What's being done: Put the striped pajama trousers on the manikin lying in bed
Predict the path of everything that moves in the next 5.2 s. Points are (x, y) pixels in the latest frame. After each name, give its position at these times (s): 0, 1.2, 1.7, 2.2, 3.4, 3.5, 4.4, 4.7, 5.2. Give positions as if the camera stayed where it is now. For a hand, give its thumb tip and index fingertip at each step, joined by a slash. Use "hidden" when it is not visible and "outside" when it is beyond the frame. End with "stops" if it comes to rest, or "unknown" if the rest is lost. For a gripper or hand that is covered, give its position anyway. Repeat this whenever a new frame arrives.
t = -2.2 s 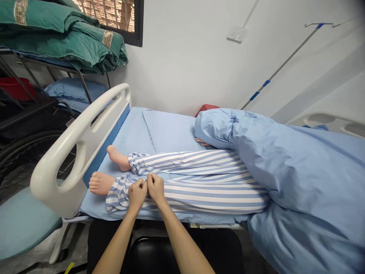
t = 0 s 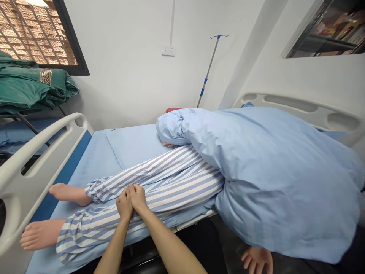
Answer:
blue and white striped pajama trousers: (154, 192) (149, 192) (145, 194) (147, 195) (148, 194) (149, 195) (147, 194) stops
left hand: (129, 189)/(131, 196) (144, 183)/(145, 190) (143, 185)/(146, 192) (146, 186)/(148, 194) (155, 184)/(159, 191) (155, 184)/(159, 191) (164, 175)/(165, 183) (169, 179)/(172, 185) (170, 180)/(173, 186)
right hand: (132, 184)/(132, 194) (148, 183)/(148, 192) (148, 183)/(148, 192) (152, 183)/(154, 192) (158, 179)/(159, 188) (157, 178)/(161, 187) (168, 177)/(169, 186) (172, 175)/(174, 183) (173, 174)/(177, 183)

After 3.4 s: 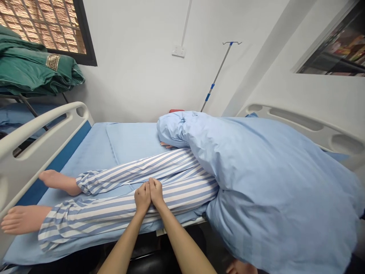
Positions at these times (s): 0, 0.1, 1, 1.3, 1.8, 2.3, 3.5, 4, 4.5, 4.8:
blue and white striped pajama trousers: (140, 192) (140, 193) (139, 192) (137, 191) (139, 191) (141, 192) (141, 192) (143, 191) (148, 190) (148, 188)
left hand: (148, 182)/(151, 190) (148, 183)/(151, 190) (158, 175)/(158, 183) (162, 180)/(164, 186) (163, 181)/(165, 187) (165, 180)/(167, 187) (173, 180)/(175, 187) (177, 178)/(178, 186) (181, 177)/(181, 184) (180, 177)/(181, 183)
right hand: (151, 178)/(151, 187) (151, 177)/(153, 186) (162, 177)/(161, 186) (165, 176)/(167, 185) (167, 175)/(170, 184) (170, 177)/(169, 186) (180, 175)/(180, 184) (183, 175)/(182, 184) (187, 175)/(185, 183) (185, 174)/(185, 183)

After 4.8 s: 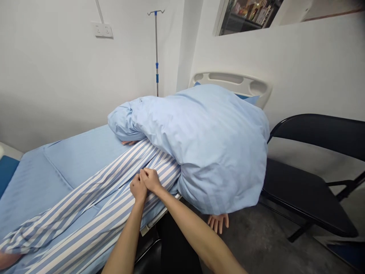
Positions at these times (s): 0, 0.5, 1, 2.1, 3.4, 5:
blue and white striped pajama trousers: (103, 209) (105, 213) (107, 212) (107, 208) (102, 214) (85, 215)
left hand: (142, 174)/(145, 180) (144, 175)/(147, 182) (148, 165)/(150, 173) (150, 167)/(154, 172) (153, 163)/(158, 165) (35, 256)/(45, 250)
right hand: (143, 170)/(146, 179) (148, 170)/(149, 176) (152, 165)/(152, 173) (154, 160)/(154, 167) (157, 154)/(157, 160) (91, 199)/(104, 196)

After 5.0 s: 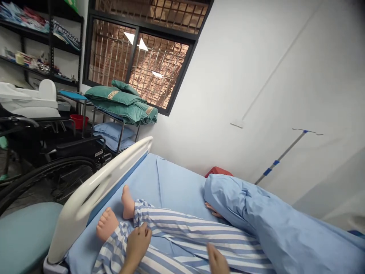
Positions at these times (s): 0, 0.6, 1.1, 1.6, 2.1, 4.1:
blue and white striped pajama trousers: (185, 247) (188, 252) (193, 266) (198, 270) (197, 271) (203, 271)
left hand: (147, 230)/(147, 232) (143, 228)/(144, 223) (146, 223)/(144, 233) (144, 225)/(144, 234) (145, 227)/(143, 238) (136, 209)/(140, 217)
right hand: (207, 244)/(205, 250) (148, 226)/(141, 231) (150, 224)/(143, 233) (152, 220)/(145, 233) (152, 225)/(145, 235) (154, 229)/(148, 240)

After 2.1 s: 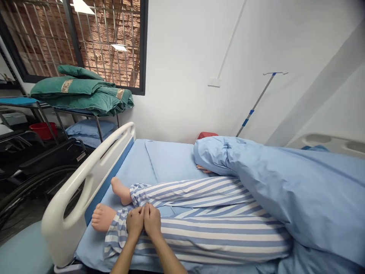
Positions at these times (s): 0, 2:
left hand: (142, 207)/(143, 217) (124, 198)/(130, 204)

